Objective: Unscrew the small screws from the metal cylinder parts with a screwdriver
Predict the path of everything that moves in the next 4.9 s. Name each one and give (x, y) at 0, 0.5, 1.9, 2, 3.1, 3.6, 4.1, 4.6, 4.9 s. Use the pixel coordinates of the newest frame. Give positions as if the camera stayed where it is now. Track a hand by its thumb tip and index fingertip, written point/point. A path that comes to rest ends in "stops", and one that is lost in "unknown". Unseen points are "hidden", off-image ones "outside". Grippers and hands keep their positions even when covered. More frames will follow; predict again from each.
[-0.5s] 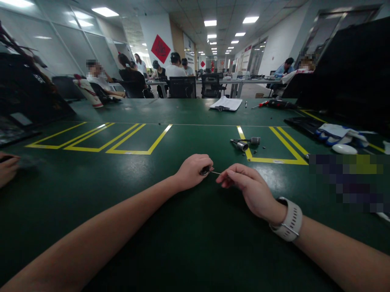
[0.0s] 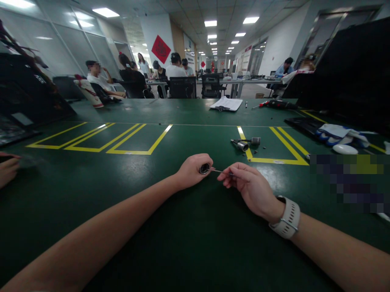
purple-handled screwdriver: (230, 174) (232, 173) (235, 170) (234, 171) (232, 177) (233, 172) (233, 182) (233, 173) (234, 181)
right hand: (230, 168)/(226, 173) (231, 167)/(228, 171) (237, 164)/(234, 169) (235, 165)/(231, 171) (227, 172)/(221, 179) (231, 167)/(227, 172) (223, 180)/(218, 186) (232, 167)/(228, 173) (226, 178)/(220, 185)

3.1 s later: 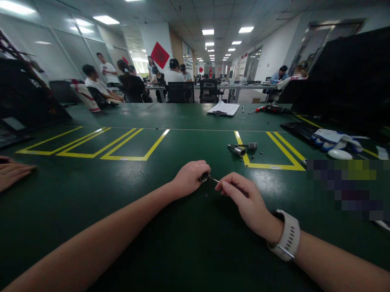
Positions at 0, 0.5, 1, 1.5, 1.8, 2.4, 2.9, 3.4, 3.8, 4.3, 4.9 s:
right hand: (224, 181)/(218, 188) (228, 175)/(224, 180) (220, 189)/(215, 196) (229, 176)/(225, 182) (223, 187)/(217, 195) (230, 176)/(226, 184) (230, 176)/(226, 182) (224, 187)/(217, 194) (231, 175)/(227, 180) (222, 184)/(215, 190) (232, 174)/(227, 179)

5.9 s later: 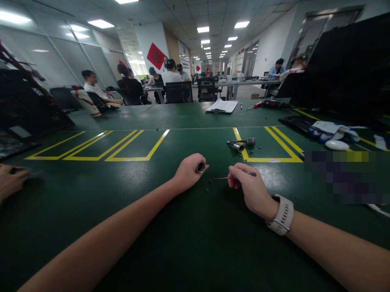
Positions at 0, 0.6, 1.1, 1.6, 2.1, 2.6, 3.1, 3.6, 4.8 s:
metal cylinder socket: (200, 167) (200, 167) (204, 165) (203, 169) (203, 174) stops
purple-handled screwdriver: (234, 177) (235, 184) (233, 176) (231, 178) (230, 175) (229, 183) (229, 174) (230, 180) (229, 177)
left hand: (208, 166)/(203, 169) (208, 167)/(203, 168) (205, 170)/(209, 164) (211, 173)/(207, 168) (208, 173)/(207, 176) stops
right hand: (228, 167)/(229, 180) (226, 176)/(228, 191) (224, 172)/(223, 177) (221, 175)/(219, 179) (224, 172)/(223, 178) (220, 181)/(218, 187) (226, 168)/(226, 174) (220, 178)/(218, 185) (225, 172)/(223, 179)

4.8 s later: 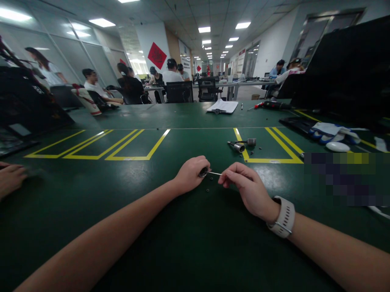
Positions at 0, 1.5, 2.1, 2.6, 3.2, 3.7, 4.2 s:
purple-handled screwdriver: (230, 177) (230, 175) (230, 177) (232, 180) (231, 174) (228, 185) (230, 174)
right hand: (226, 172)/(224, 179) (227, 168)/(227, 174) (224, 172)/(223, 180) (223, 177)/(221, 184) (226, 169)/(225, 174) (218, 182)/(217, 188) (227, 168)/(226, 172)

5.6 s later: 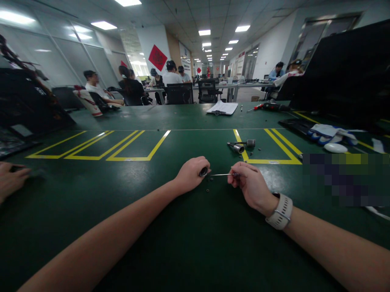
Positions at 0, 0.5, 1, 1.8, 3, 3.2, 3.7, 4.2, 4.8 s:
metal cylinder socket: (204, 172) (199, 171) (188, 165) (188, 225) (203, 202) (203, 198) (205, 202) (207, 209) (208, 212)
purple-handled screwdriver: (233, 174) (236, 171) (240, 165) (233, 172) (243, 218) (243, 226) (254, 208) (246, 244) (244, 262)
small dark ring screw: (208, 180) (208, 180) hidden hidden (227, 250) (223, 248) (217, 212) hidden hidden
left hand: (209, 171)/(207, 173) (200, 177)/(205, 174) (218, 188)/(214, 182) (239, 266)/(232, 261) (205, 214)/(210, 197) (206, 213)/(211, 192) (209, 209)/(212, 192) (211, 213)/(215, 198) (213, 215)/(217, 201)
right hand: (231, 168)/(233, 174) (235, 163)/(236, 170) (240, 159)/(242, 163) (228, 166)/(225, 169) (219, 217)/(235, 237) (217, 222)/(236, 246) (235, 196)/(235, 218) (220, 228)/(219, 237) (219, 238)/(222, 249)

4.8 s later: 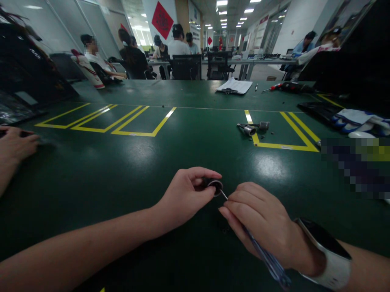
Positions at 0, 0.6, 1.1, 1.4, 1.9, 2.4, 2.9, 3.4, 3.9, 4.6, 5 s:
metal cylinder socket: (214, 187) (214, 189) (216, 188) (215, 188) (214, 189) (212, 186) (212, 171) (211, 166) (218, 183) (218, 188) (217, 188)
purple-handled screwdriver: (251, 237) (253, 241) (251, 244) (250, 245) (253, 244) (274, 220) (251, 197) (259, 243) (266, 236) (258, 237) (257, 242)
left hand: (219, 191)/(224, 178) (218, 187)/(225, 178) (219, 190)/(227, 179) (219, 189)/(227, 179) (217, 188)/(227, 178) (216, 185)/(224, 177) (220, 183)/(216, 163) (219, 175)/(213, 159) (224, 186)/(227, 171) (221, 187)/(230, 177) (218, 186)/(228, 177)
right hand: (225, 213)/(227, 222) (226, 214)/(229, 228) (225, 216)/(232, 230) (226, 217)/(230, 227) (226, 214)/(229, 223) (235, 199)/(238, 218) (226, 185)/(240, 210) (230, 221)/(240, 240) (240, 212)/(236, 222) (229, 212)/(230, 219) (227, 214)/(230, 222)

